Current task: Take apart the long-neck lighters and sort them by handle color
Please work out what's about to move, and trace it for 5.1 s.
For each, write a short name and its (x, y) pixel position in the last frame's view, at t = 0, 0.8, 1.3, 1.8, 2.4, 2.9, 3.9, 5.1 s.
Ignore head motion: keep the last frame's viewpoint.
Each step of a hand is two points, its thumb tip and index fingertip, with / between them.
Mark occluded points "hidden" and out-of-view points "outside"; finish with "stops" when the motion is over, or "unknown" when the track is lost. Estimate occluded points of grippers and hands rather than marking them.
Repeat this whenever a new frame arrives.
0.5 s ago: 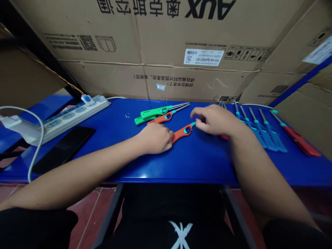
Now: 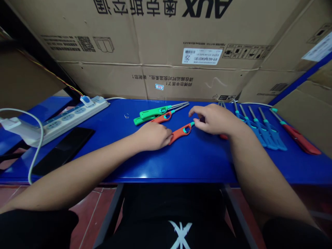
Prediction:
orange long-neck lighter: (182, 131) (203, 123) (203, 117) (203, 117) (203, 117) (203, 117) (203, 117) hidden
orange long-neck lighter: (162, 119) (162, 119) (162, 119) (162, 119) (166, 125) (171, 142) (168, 144) (172, 141)
small purple-handled screwdriver: (201, 119) (222, 108) (234, 102) (231, 95) (190, 120) (181, 129) hidden hidden
left hand: (171, 134)/(163, 137) (126, 112)/(124, 112) (128, 113)/(127, 113) (139, 109)/(138, 110) (160, 140)/(159, 129) (172, 155)/(170, 143) (173, 153)/(171, 145) (173, 154)/(174, 140)
right hand: (197, 121)/(190, 118) (222, 108)/(220, 106) (226, 105)/(227, 104) (220, 96)/(223, 98) (177, 118)/(180, 123) (169, 129)/(173, 135) (159, 140)/(160, 139) (162, 134)/(163, 134)

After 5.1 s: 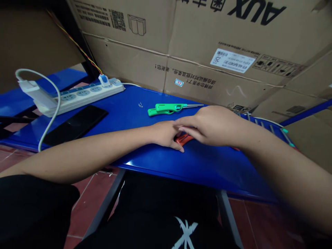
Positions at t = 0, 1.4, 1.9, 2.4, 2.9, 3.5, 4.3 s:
orange long-neck lighter: (184, 139) (182, 140) (183, 140) (184, 140) (185, 139) (188, 136) (201, 134)
left hand: (183, 152)/(185, 138) (182, 151)/(184, 140) (183, 151)/(181, 141) (181, 151)/(181, 141) (182, 151)/(180, 142) (181, 152)/(179, 141) (181, 139)/(181, 141)
right hand: (182, 130)/(181, 130) (184, 136)/(182, 136) (186, 133)/(187, 131) (186, 137)/(178, 136) (185, 133)/(186, 133) (195, 135)/(184, 133) (213, 122)/(205, 115)

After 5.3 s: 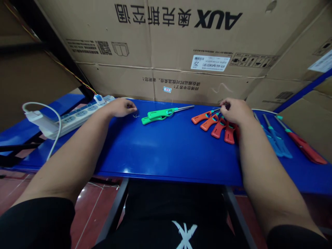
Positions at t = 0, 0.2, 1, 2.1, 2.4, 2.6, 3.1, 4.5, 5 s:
green long-neck lighter: (153, 119) (155, 119) (173, 132) (173, 141) (173, 140) (174, 140) (175, 139) hidden hidden
left hand: (137, 110)/(136, 111) (154, 118)/(152, 109) (169, 145)/(169, 131) (176, 156)/(174, 142) (177, 156)/(175, 142) (177, 156)/(177, 141) (178, 156)/(171, 145) unknown
right hand: (223, 109)/(219, 107) (222, 109)/(219, 107) (199, 117)/(195, 113) (176, 131)/(175, 132) (178, 134)/(165, 127) (177, 133)/(173, 131) (181, 135)/(171, 130) (169, 139)/(166, 137) (170, 142)/(170, 140)

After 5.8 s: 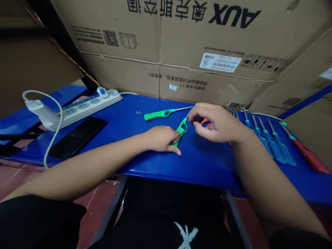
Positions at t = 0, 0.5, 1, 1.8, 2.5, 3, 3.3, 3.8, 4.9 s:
green long-neck lighter: (179, 133) (184, 134) (183, 133) (187, 124) (201, 112) (203, 112) (207, 111) stops
green long-neck lighter: (159, 114) (159, 114) (159, 114) (159, 114) (163, 114) (174, 135) (173, 136) (172, 136) hidden
small purple-handled screwdriver: hidden hidden hidden hidden hidden (198, 121) (192, 129) hidden hidden
left hand: (181, 156)/(172, 144) (174, 147)/(173, 147) (174, 143)/(170, 141) (133, 106)/(129, 105) (157, 123)/(157, 113) (166, 153)/(180, 135) (167, 153)/(177, 138) (168, 154)/(174, 143) unknown
right hand: (197, 125)/(191, 124) (200, 124)/(194, 121) (199, 124)/(193, 122) (205, 112)/(201, 111) (221, 109)/(219, 108) (188, 120)/(191, 124) (184, 130)/(188, 134) (176, 138)/(181, 141) (168, 136)/(165, 136)

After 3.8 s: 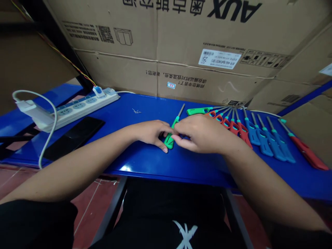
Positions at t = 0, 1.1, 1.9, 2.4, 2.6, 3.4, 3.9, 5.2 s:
right hand: (175, 138)/(181, 140) (167, 136)/(164, 136) (170, 137)/(166, 136) (170, 135)/(171, 136) (167, 140)/(168, 137) (170, 137)/(169, 134) (174, 138)/(172, 138) (173, 138)/(167, 137)

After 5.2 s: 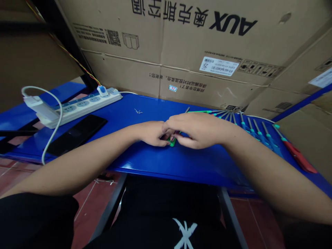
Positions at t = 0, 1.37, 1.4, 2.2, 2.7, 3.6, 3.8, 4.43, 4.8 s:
green long-neck lighter: (173, 140) (173, 139) (173, 139) (175, 135) (177, 131) (176, 133) stops
small purple-handled screwdriver: hidden hidden hidden (176, 160) (176, 160) (198, 123) (195, 124) (191, 126) (189, 127)
left hand: (168, 144)/(169, 142) (170, 143)/(168, 142) (170, 143)/(169, 141) (168, 138)/(170, 136) (168, 134)/(173, 135) (171, 144)/(174, 141) (171, 144)/(175, 142) (171, 144)/(174, 142) (174, 145)/(174, 141)
right hand: (174, 138)/(169, 136) (171, 134)/(174, 135) (171, 134)/(174, 135) (172, 145)/(172, 140) (182, 170)/(183, 163) (189, 119)/(204, 128) (183, 122)/(199, 132) (179, 127)/(194, 134) (177, 129)/(188, 134)

